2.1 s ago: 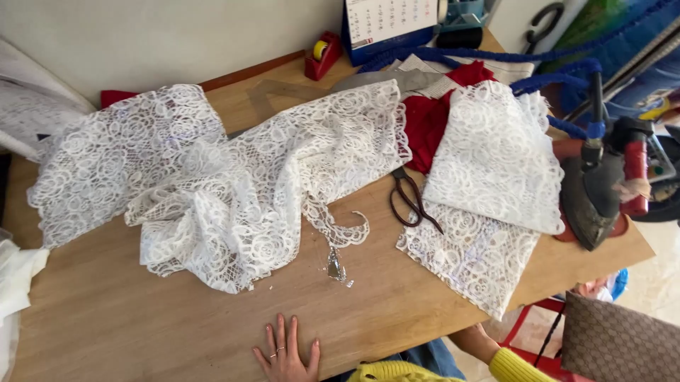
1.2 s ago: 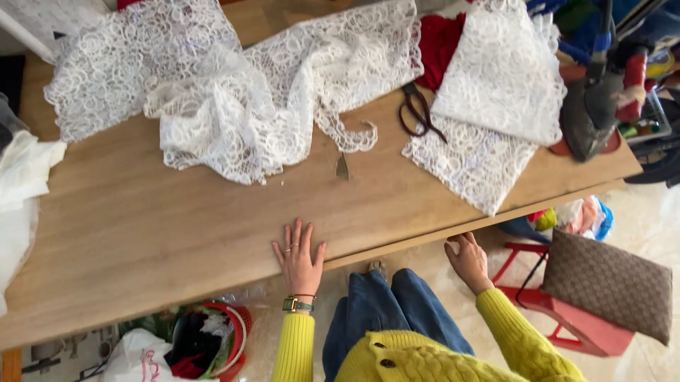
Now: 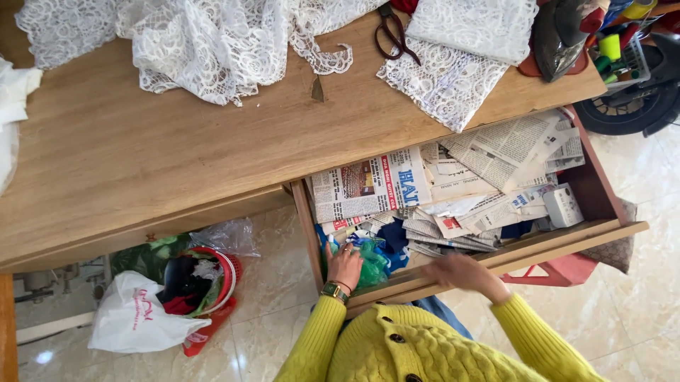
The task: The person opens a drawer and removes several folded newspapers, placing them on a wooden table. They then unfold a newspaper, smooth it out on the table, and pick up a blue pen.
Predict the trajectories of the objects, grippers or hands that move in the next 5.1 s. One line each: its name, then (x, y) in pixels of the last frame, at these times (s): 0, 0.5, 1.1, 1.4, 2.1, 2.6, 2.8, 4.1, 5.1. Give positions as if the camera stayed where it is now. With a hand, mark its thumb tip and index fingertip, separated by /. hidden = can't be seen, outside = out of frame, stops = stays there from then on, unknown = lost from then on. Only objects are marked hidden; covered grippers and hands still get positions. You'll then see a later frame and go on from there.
stack of folded newspapers: (370, 186) (373, 188) (376, 186) (376, 188) (368, 182) (373, 198) (373, 199) (466, 240) (469, 199)
left hand: (364, 259)/(359, 254) (369, 257)/(362, 256) (362, 221)/(363, 216) (363, 218)/(366, 217) (350, 208)/(355, 200) (361, 243)/(367, 239) (374, 254)/(374, 240) (366, 237)/(369, 223) (363, 243)/(357, 223)
right hand: (426, 269)/(426, 267) (412, 177)/(410, 188) (414, 182)/(409, 191) (424, 204)/(419, 203) (402, 203)/(401, 189) (438, 193)/(433, 189) (423, 184)/(421, 188) (533, 238)/(528, 246) (523, 222)/(518, 212)

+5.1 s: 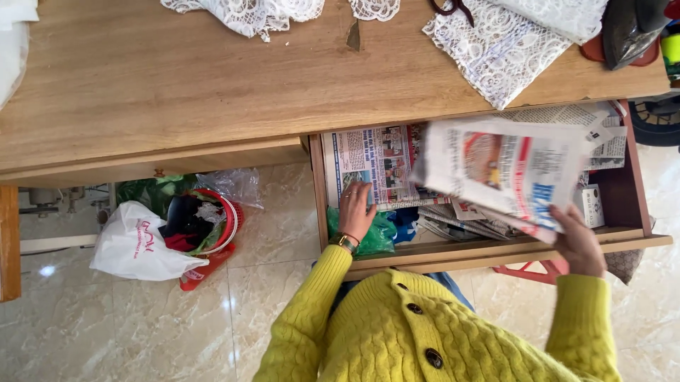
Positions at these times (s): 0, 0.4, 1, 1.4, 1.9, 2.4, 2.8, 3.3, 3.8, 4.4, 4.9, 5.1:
stack of folded newspapers: (501, 175) (542, 192) (430, 181) (425, 181) (424, 192) (420, 186) (415, 176) (416, 175) (395, 166) (460, 184) (573, 198) (585, 203)
folded newspaper with blue PHÒNG masthead: hidden hidden hidden hidden hidden hidden hidden hidden hidden (363, 167) (386, 167) (386, 164)
left hand: (376, 205)/(374, 184) (387, 196)/(395, 182) (425, 228)/(427, 226) (420, 228)/(419, 225) (404, 194)/(393, 182) (471, 235)/(419, 180) (452, 216)/(410, 177) (379, 202)/(356, 185) (369, 194)/(340, 182) (368, 197)/(352, 187) (392, 207)/(393, 175) (391, 201)/(394, 175)
right hand: (551, 210)/(547, 198) (587, 234)/(584, 217) (483, 201)/(489, 197) (472, 203)/(471, 196) (460, 234)/(473, 246) (455, 238)/(453, 236) (442, 229)/(439, 219) (465, 189)/(464, 184) (438, 178)/(456, 171) (511, 208)/(512, 204) (631, 241)/(624, 227) (642, 252)/(631, 241)

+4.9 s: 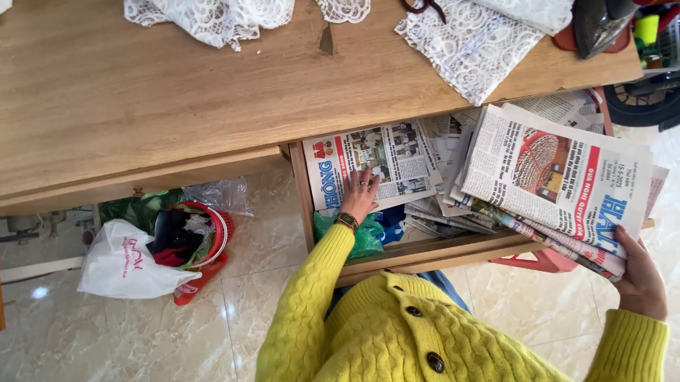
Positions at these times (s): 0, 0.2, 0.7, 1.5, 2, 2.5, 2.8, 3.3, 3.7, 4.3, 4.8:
stack of folded newspapers: (555, 186) (566, 190) (567, 190) (499, 194) (396, 153) (343, 94) (334, 92) (316, 94) (317, 84) (314, 74) (314, 74)
left hand: (379, 207)/(378, 175) (378, 200)/(378, 175) (358, 172)/(358, 172) (372, 190)/(413, 196) (342, 194)/(332, 171) (281, 118)/(270, 83) (276, 123)/(271, 101) (248, 136)/(227, 118) (310, 147)/(309, 115) (394, 205)/(392, 171) (393, 207)/(393, 189)
right hand: (612, 226)/(605, 212) (623, 235)/(613, 225) (621, 239)/(611, 230) (566, 222)/(557, 203) (462, 176)/(461, 170) (401, 88)/(409, 49) (392, 98)/(395, 63) (422, 124)/(422, 108) (411, 167)/(431, 152) (438, 173)/(435, 169) (438, 191)/(434, 185)

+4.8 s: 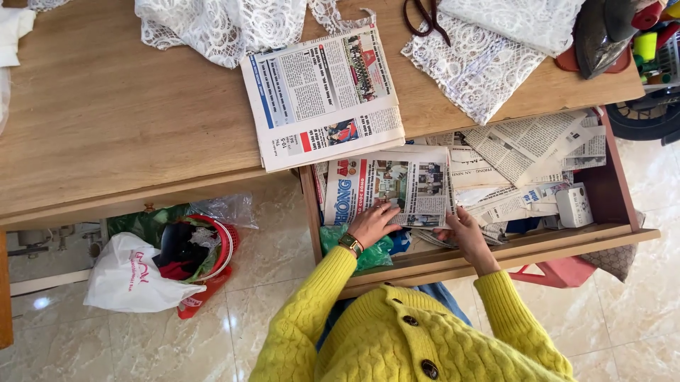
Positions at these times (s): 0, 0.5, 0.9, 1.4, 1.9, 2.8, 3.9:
stack of folded newspapers: (323, 99) (323, 99) (323, 99) (323, 99) (323, 99) (327, 105) (308, 125)
folded newspaper with blue PHÒNG masthead: (387, 191) (389, 188) (399, 185) (433, 197) (324, 131) (337, 104) (290, 150)
left hand: (401, 227)/(401, 209) (408, 217)/(408, 205) (356, 194)/(361, 190) (378, 224)/(387, 206) (288, 228)/(283, 223) (335, 152)/(344, 131) (309, 135)/(310, 114)
right hand: (446, 211)/(441, 205) (440, 216)/(437, 210) (451, 209)/(449, 209) (469, 209)/(464, 198) (595, 210)/(604, 186) (404, 111)/(398, 104) (377, 150)/(377, 139)

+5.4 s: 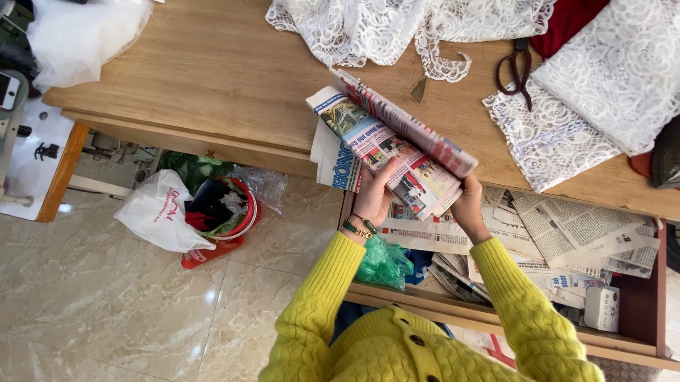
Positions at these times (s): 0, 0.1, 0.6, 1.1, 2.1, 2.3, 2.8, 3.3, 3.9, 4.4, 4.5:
stack of folded newspapers: (393, 143) (395, 141) (400, 123) (413, 119) (391, 127) stops
folded newspaper with blue PHÒNG masthead: (351, 161) (353, 159) (377, 155) (414, 136) (394, 125) stops
bundle of newspapers with red masthead: (423, 228) (423, 228) (423, 228) (423, 228) (417, 214) (415, 218) (411, 218) (421, 201) (410, 203) stops
left hand: (397, 158)/(385, 145) (399, 156)/(387, 142) (407, 143)/(394, 127) (426, 201)/(420, 166) (398, 210)/(403, 198) (390, 248)/(382, 234) (383, 216)/(378, 214) (377, 182)/(381, 188) (390, 193)/(393, 188) (378, 211)/(375, 208) (377, 209)/(373, 207)
right hand: (438, 180)/(446, 164) (438, 177)/(446, 160) (439, 162)/(445, 150) (448, 140)/(454, 137) (439, 218)/(432, 205) (449, 205)/(453, 204) (447, 222)/(435, 207) (465, 210)/(460, 200) (429, 218)/(428, 199) (454, 199)/(456, 201) (449, 197)/(451, 198)

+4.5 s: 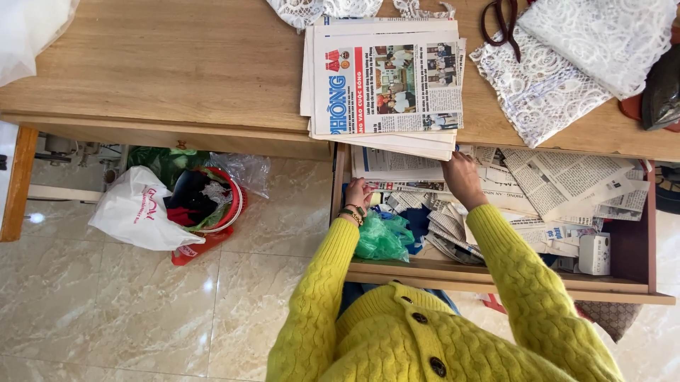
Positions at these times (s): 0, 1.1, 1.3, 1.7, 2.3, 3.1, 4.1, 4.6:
stack of folded newspapers: (382, 87) (382, 87) (382, 87) (382, 87) (382, 87) (378, 68) (424, 205) (405, 164)
folded newspaper with blue PHÒNG masthead: (388, 83) (388, 83) (388, 83) (388, 83) (388, 83) (401, 59) (452, 186) (425, 143)
bundle of newspapers with red masthead: (399, 168) (392, 171) (395, 171) (389, 162) (396, 160) (430, 140) (430, 140) hidden
left hand: (366, 180)/(362, 178) (344, 160)/(346, 159) (356, 178)/(351, 181) (381, 172)/(378, 169) (396, 172)/(384, 159) (302, 91)/(272, 86) (353, 213)/(352, 204) (351, 179)/(339, 171)
right hand: (439, 158)/(441, 159) (433, 171)/(435, 168) (432, 160)/(438, 159) (429, 171)/(431, 165) (431, 164)/(433, 158) (438, 81)/(443, 80) (474, 216)/(469, 210) (459, 138)/(468, 134)

